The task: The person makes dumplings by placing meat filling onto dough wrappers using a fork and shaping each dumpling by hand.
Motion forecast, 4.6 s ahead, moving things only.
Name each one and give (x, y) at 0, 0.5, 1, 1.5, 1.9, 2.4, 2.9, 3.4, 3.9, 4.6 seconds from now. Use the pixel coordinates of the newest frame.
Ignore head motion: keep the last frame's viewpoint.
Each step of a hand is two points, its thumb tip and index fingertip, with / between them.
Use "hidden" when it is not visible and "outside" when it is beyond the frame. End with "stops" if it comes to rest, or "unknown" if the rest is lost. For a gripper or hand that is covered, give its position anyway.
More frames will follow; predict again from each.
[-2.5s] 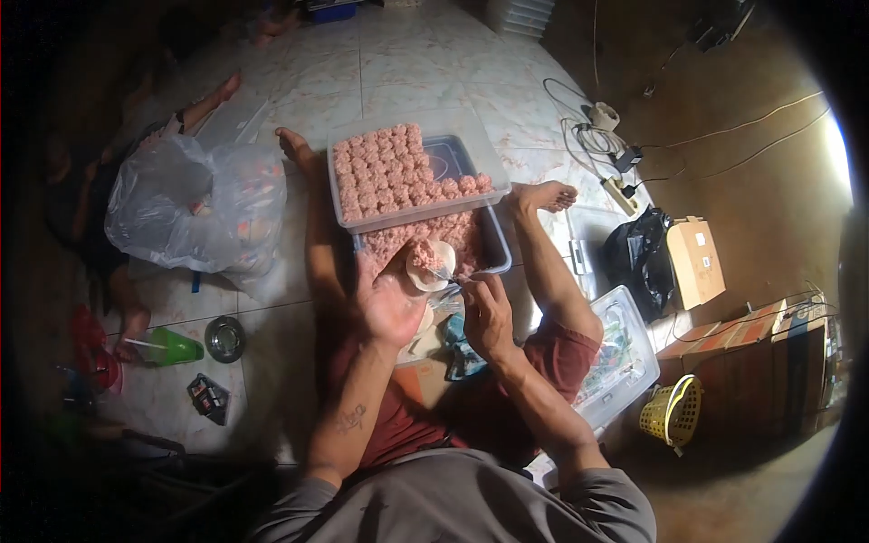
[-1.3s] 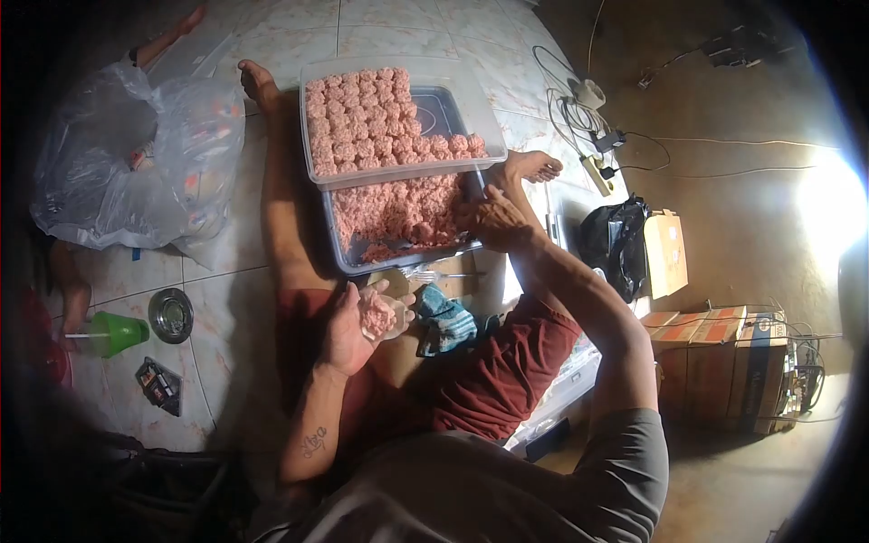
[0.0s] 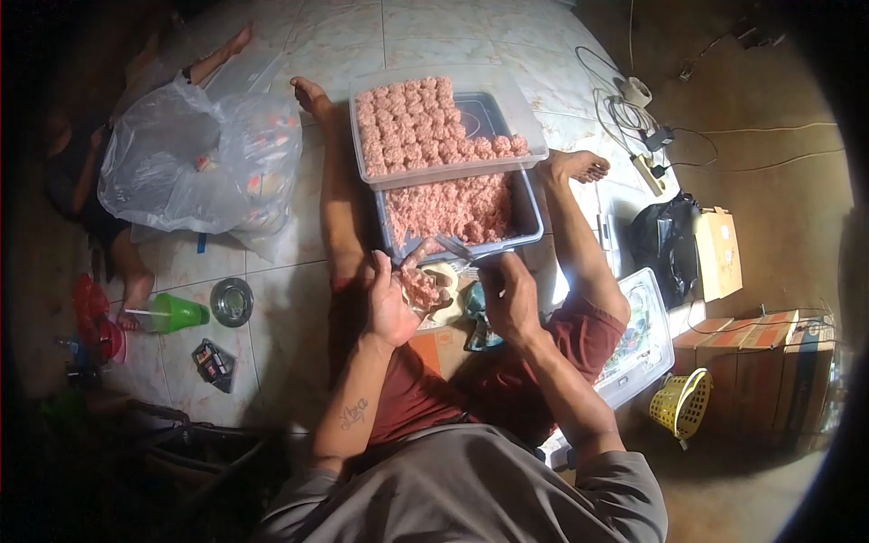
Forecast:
metal fork with dark handle: (470, 257) (449, 269) (439, 292) (455, 286) (434, 310) (447, 304) (448, 296) (455, 282) (476, 285) (466, 282)
open-top meat dumpling: (422, 289) (427, 289) (418, 284) (403, 283) (410, 289) (414, 291) (424, 290) (421, 293) (453, 313) (433, 285)
left hand: (373, 251)/(433, 242) (361, 260)/(434, 257) (410, 268)/(424, 244) (351, 266)/(409, 248) (364, 265)/(421, 258) (369, 262)/(425, 266) (374, 257)/(443, 271) (374, 257)/(439, 264) (401, 262)/(452, 261) (462, 292)/(440, 268)
right hand: (488, 270)/(486, 264) (474, 283)/(468, 269) (463, 310)/(460, 304) (469, 315)/(460, 301) (462, 322)/(449, 311) (467, 314)/(462, 304) (472, 313)/(467, 304) (468, 302)/(466, 283) (464, 308)/(457, 301) (478, 293)/(471, 286)

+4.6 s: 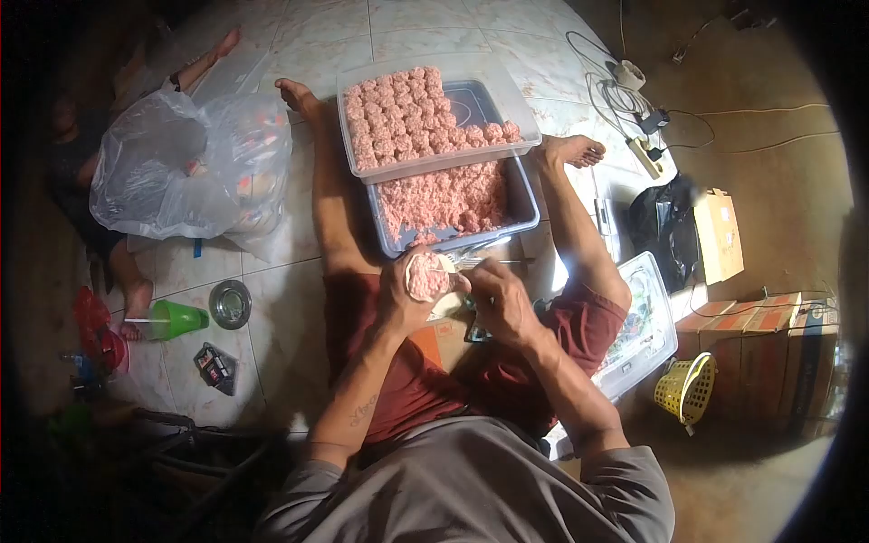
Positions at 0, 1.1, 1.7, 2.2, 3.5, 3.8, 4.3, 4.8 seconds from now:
metal fork with dark handle: (462, 273) (450, 286) (466, 284) (472, 293) (477, 278) (475, 278) (467, 297) (501, 227)
open-top meat dumpling: (428, 277) (420, 268) (411, 270) (427, 283) (426, 267) (426, 271) (427, 278) (451, 245)
left hand: (458, 284)/(435, 260) (453, 275)/(434, 260) (455, 281)/(427, 258) (454, 295)/(446, 277) (454, 274)/(433, 259) (449, 276)/(430, 264) (452, 297)/(438, 279) (454, 242)/(458, 241)
right hand: (474, 284)/(467, 276) (464, 301)/(454, 288) (477, 306)/(473, 290) (493, 301)/(483, 292) (485, 290)/(485, 292) (475, 286)/(478, 289) (479, 297)/(479, 300) (490, 219)/(491, 205)

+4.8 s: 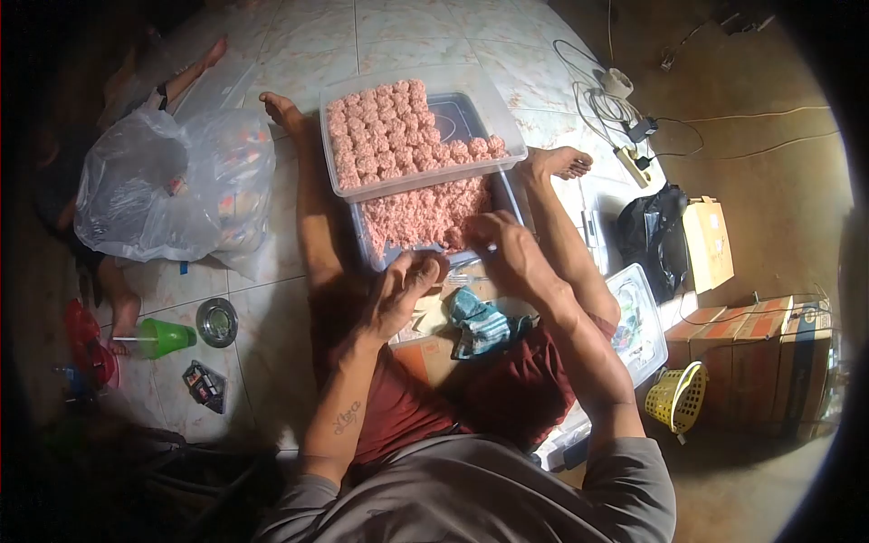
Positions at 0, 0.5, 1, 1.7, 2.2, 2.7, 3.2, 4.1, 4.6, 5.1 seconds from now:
metal fork with dark handle: (486, 244) (507, 230) (507, 230) (484, 209) (490, 211) (477, 217) (482, 212) (504, 214) (508, 239) (467, 251)
open-top meat dumpling: (434, 267) (460, 120) (448, 135) stops
round dumpling wrapper: hidden hidden hidden hidden (412, 294) (399, 297) (406, 307) (430, 280) (420, 287) (446, 242)
left hand: (436, 266)/(441, 262) (421, 302)/(432, 287) (391, 293)/(411, 292) (411, 308)/(414, 304) (415, 303)/(405, 298) (410, 298)/(399, 291) (413, 301)/(405, 298) (398, 257)/(431, 256) (396, 262)/(426, 259) (382, 216)/(442, 198)
right hand: (474, 240)/(475, 225) (455, 115)/(454, 111) (462, 114)/(459, 106) (482, 205)/(484, 201) (493, 204)/(495, 199) (485, 215)/(486, 208) (497, 210)/(492, 212) (524, 218)/(519, 210) (522, 247)/(522, 242) (475, 268)/(471, 261)

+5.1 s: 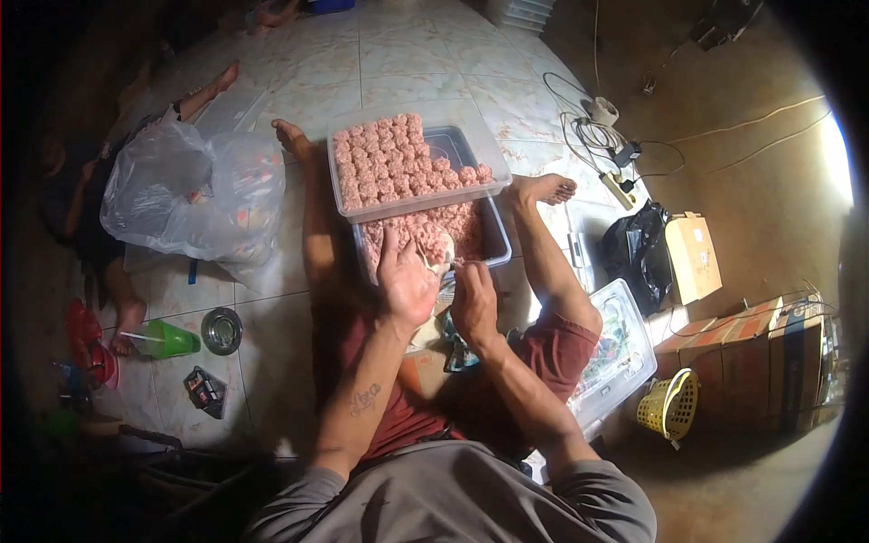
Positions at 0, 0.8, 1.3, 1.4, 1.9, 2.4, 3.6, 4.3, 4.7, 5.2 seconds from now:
metal fork with dark handle: (455, 263) (435, 262) (487, 247) (477, 255) (459, 255) (456, 268) (385, 252) (446, 243) (440, 284) (428, 274)
round dumpling wrapper: (436, 254) (417, 280) (400, 265) (399, 263) (386, 262) (397, 274) (391, 330) (386, 324) (387, 319) (386, 289)
left hand: (381, 231)/(433, 216) (370, 233)/(430, 240) (350, 234)/(409, 227) (346, 240)/(403, 232) (357, 246)/(418, 237) (361, 247)/(404, 246) (371, 302)/(404, 316) (363, 292)/(400, 293) (354, 288)/(387, 281) (348, 250)/(389, 246)
right hand: (463, 280)/(459, 272) (464, 270)/(459, 265) (502, 253)/(502, 250) (488, 264)/(489, 259) (462, 273)/(468, 266) (474, 284)/(472, 274) (388, 247)/(393, 246) (473, 250)/(469, 246) (456, 292)/(452, 286) (445, 286)/(447, 282)

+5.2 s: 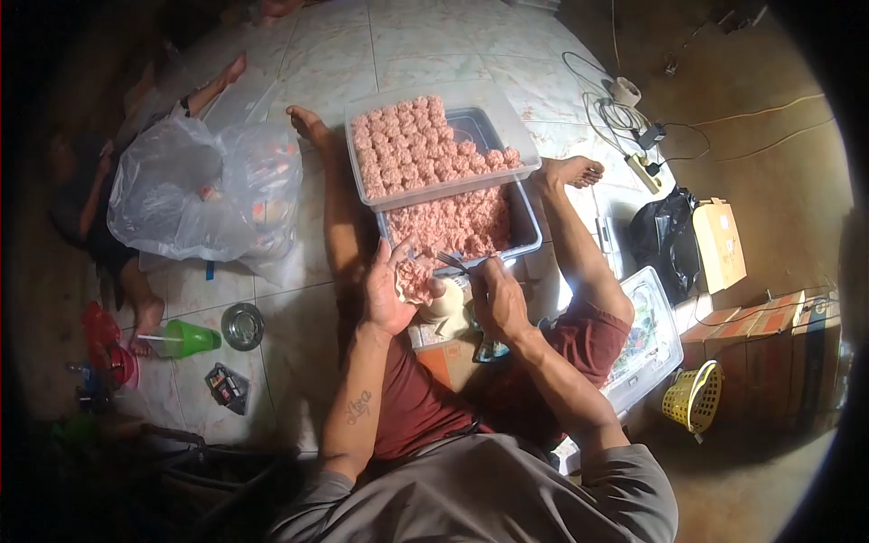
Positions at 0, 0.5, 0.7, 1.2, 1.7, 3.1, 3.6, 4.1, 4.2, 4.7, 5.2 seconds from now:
metal fork with dark handle: (459, 265) (478, 252) (486, 237) (428, 240) (424, 239) (456, 292) (471, 300) (461, 288) (461, 288) (459, 297) (436, 283)
round dumpling wrapper: (414, 281) (424, 272) (423, 280) (423, 325) (418, 321) (424, 306) (428, 317) (445, 317) (441, 319) (413, 284) (370, 273)
left hand: (374, 242)/(417, 236) (393, 228)/(422, 219) (413, 234)/(417, 217) (394, 290)/(433, 295) (386, 291)/(433, 292) (408, 267)/(459, 277) (407, 269)/(464, 289) (431, 286)/(434, 258) (406, 278)/(437, 255) (439, 286)/(424, 271) (359, 286)/(394, 251)
right hand: (477, 277)/(479, 273) (490, 258)/(494, 253) (500, 247)/(501, 243) (445, 238)/(446, 234) (444, 238)/(443, 233) (489, 294)/(485, 287) (489, 311)/(480, 305) (454, 316)/(450, 312) (454, 311)/(443, 303) (463, 315)/(454, 316) (460, 306)/(449, 288)

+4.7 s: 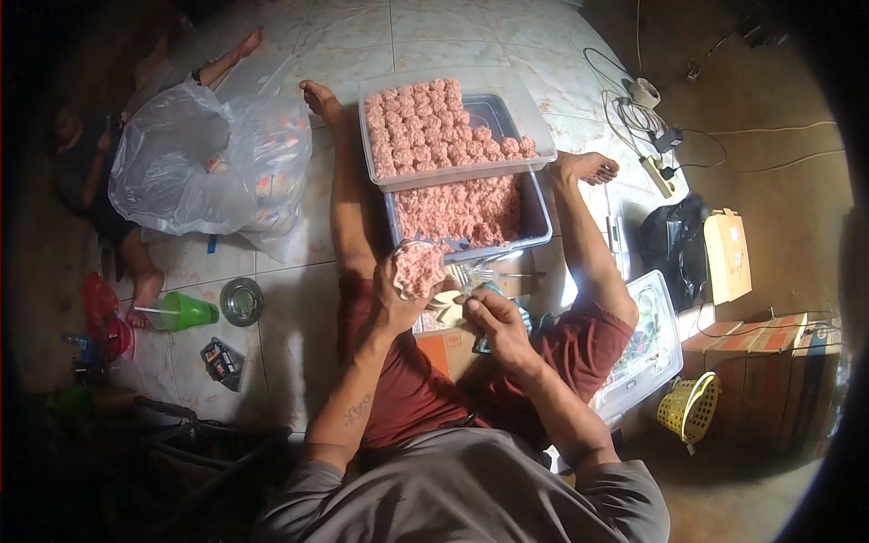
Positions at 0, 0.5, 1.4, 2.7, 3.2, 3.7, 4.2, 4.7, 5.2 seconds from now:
metal fork with dark handle: (464, 285) (442, 269) (460, 280) (470, 300) (465, 290) (477, 267) (453, 294) (505, 296) (493, 302)
round dumpling wrapper: (418, 269) (376, 254) (402, 268) (413, 269) (428, 274) (410, 294) (434, 281) (420, 296) (443, 285)
left hand: (446, 273)/(431, 256) (363, 267)/(402, 233) (446, 282)/(417, 261) (444, 285)/(428, 266) (451, 291)/(439, 268) (447, 321)/(435, 298) (461, 302)/(450, 281) (452, 314)/(441, 292) (465, 297)/(456, 284)
right hand: (468, 304)/(459, 305) (465, 294)/(456, 276) (471, 298)/(462, 287) (474, 322)/(465, 315) (497, 310)/(487, 295) (480, 285)/(478, 290) (491, 312)/(485, 302) (512, 308)/(513, 298) (505, 313)/(506, 304)

